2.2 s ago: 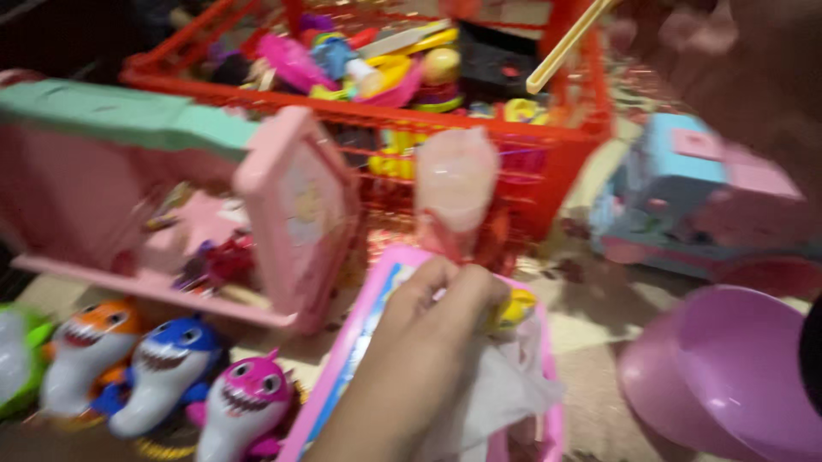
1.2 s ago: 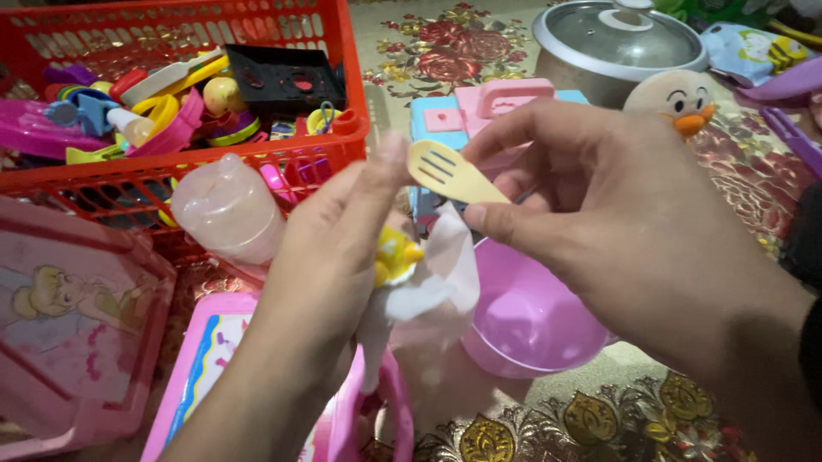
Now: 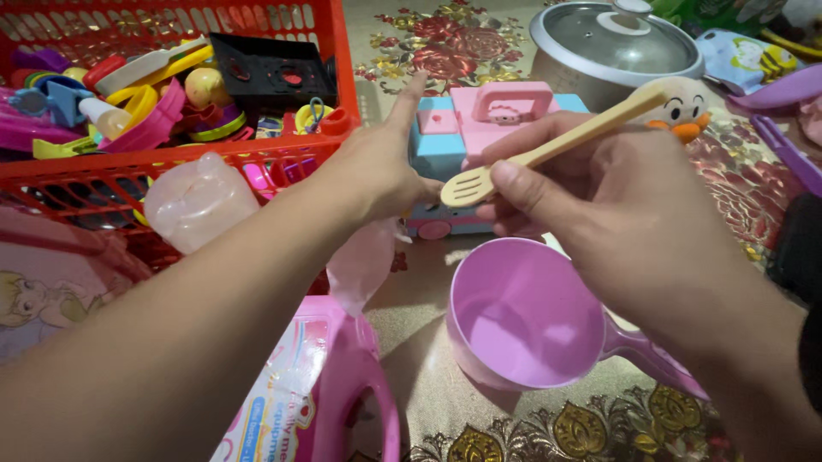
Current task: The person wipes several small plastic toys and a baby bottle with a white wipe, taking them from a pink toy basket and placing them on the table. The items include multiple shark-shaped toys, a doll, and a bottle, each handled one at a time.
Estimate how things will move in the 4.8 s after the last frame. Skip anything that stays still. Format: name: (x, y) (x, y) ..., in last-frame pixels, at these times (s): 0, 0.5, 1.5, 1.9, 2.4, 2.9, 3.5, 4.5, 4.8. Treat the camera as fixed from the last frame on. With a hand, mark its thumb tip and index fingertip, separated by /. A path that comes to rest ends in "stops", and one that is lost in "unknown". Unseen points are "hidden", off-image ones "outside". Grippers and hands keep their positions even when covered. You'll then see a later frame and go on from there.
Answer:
cream slotted toy spoon: (555, 146) (572, 92) (458, 74) (283, 192) (247, 78) (267, 95) hidden hidden hidden
white wipe: (363, 261) (389, 285) (404, 339) (356, 385) (286, 431) (259, 443) (252, 429) outside outside
small yellow shark toy: hidden hidden (389, 249) (335, 332) (270, 361) (242, 371) (223, 373) (34, 401) outside
pink and blue toy bus: (488, 148) (492, 185) (490, 217) (540, 191) stops
left hand: (445, 201)/(404, 73) (447, 209)/(429, 125) (442, 235)/(391, 179) (342, 271)/(354, 288) (264, 313)/(287, 316) (233, 319)/(259, 324) (209, 310)/(239, 325) outside/(91, 371) outside/(3, 349)
right hand: (501, 173)/(484, 168) (522, 125)/(504, 119) (435, 144)/(445, 115) (277, 218)/(279, 205) (226, 99)/(223, 84) (267, 112)/(263, 86) (174, 191)/(146, 190) outside/(79, 379) outside/(168, 418)

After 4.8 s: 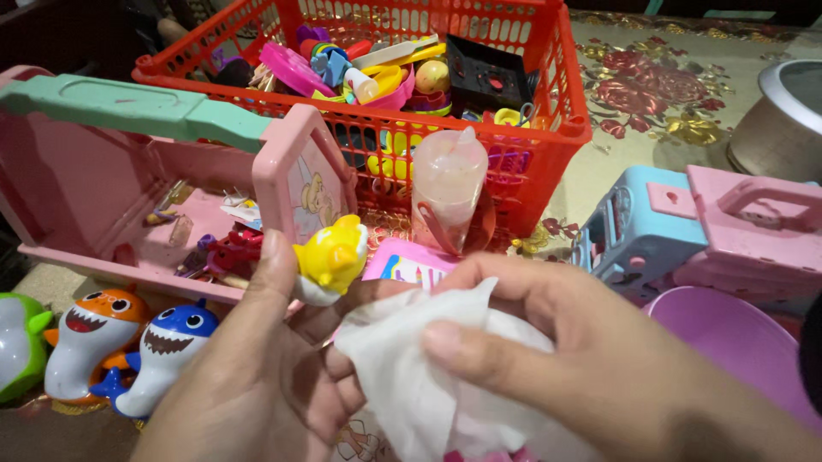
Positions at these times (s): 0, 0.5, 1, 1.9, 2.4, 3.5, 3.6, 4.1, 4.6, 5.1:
white wipe: (430, 379) (621, 362) outside outside outside (52, 456) (53, 421) outside (52, 348) (171, 356)
small yellow shark toy: (330, 258) (500, 232) (719, 182) (755, 231) (764, 216) hidden hidden hidden hidden hidden
red and purple toy pony: (236, 250) (236, 250) (236, 250) (236, 250) (236, 250) (236, 250) (236, 250) (217, 240) (231, 228) (289, 260)
left hand: (273, 244)/(353, 230) (465, 247)/(488, 215) (774, 224)/(738, 176) (809, 244)/outside outside/(779, 190) (51, 328)/(90, 377) (36, 332)/(67, 392) outside/(60, 300) (39, 275)/(107, 250) (163, 276)/(230, 266)
right hand: (440, 351)/(429, 320) (645, 291)/(608, 263) outside outside outside (76, 384)/(112, 384) (93, 370)/(123, 380) (207, 236)/(224, 223) (206, 242)/(227, 223) (265, 238)/(300, 212)

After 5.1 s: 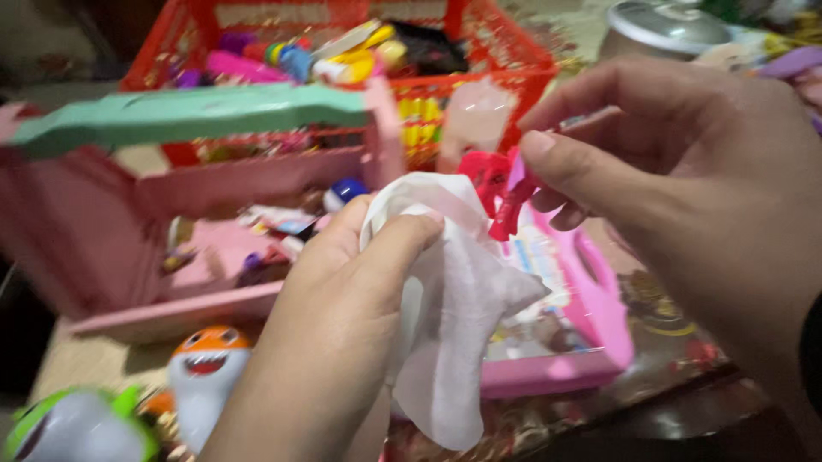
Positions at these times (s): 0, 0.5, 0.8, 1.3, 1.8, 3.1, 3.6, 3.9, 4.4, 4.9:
white wipe: (450, 295) (732, 223) (772, 192) (749, 187) (791, 170) (178, 378) (181, 355) (300, 311) (439, 236) (462, 255)
red and purple toy pony: (501, 186) outside outside (795, 76) hidden hidden hidden hidden (701, 45) (701, 45)
white and pink pen: hidden hidden hidden hidden hidden (307, 229) (218, 237) (342, 159) (534, 89) (547, 64)
white bottle with peach label: (469, 144) (469, 144) (469, 144) (469, 144) (469, 144) (469, 144) (469, 144) (469, 144) (469, 144) (488, 124)
translucent bottle cap with ears and red strap: (479, 109) (479, 109) (479, 109) (479, 109) (479, 109) (479, 109) (479, 109) (479, 109) (497, 114) (517, 78)
left hand: (429, 223)/(460, 206) (731, 151)/(729, 157) (778, 126)/(770, 134) (743, 131)/(733, 132) (743, 88)/(749, 111) (141, 307)/(174, 298) (156, 222)/(193, 236) (269, 191)/(311, 209) (472, 219)/(480, 221) (496, 181)/(431, 108)
right hand: (538, 147)/(530, 131) outside outside (782, 104)/(795, 45) (788, 76)/(734, 75) (314, 251)/(329, 247) (255, 230)/(257, 223) (361, 136)/(346, 139) (487, 126)/(526, 82) (480, 87)/(519, 51)

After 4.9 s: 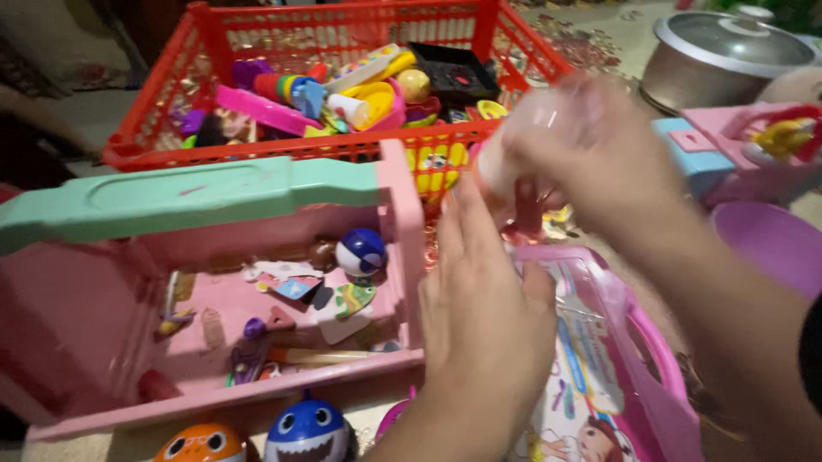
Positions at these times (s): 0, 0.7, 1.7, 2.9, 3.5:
white wipe: (489, 369) (549, 446) (545, 361) (520, 308) hidden
white and pink pen: (590, 113) (729, 97) (724, 174) hidden hidden
white bottle with peach label: (514, 180) (608, 295) (588, 293) (558, 255) (553, 252)
translucent bottle cap with ears and red strap: (550, 126) (642, 163) (709, 16) (633, 153) (594, 141)
left hand: (528, 259)/(448, 169) (672, 393)/(608, 260) (602, 378)/(551, 225) (587, 325)/(534, 174) (590, 302)/(540, 209)
right hand: (506, 140)/(552, 91) (664, 167)/(606, 126) (672, 75)/(698, 19) (643, 220)/(576, 86) (601, 197)/(578, 107)

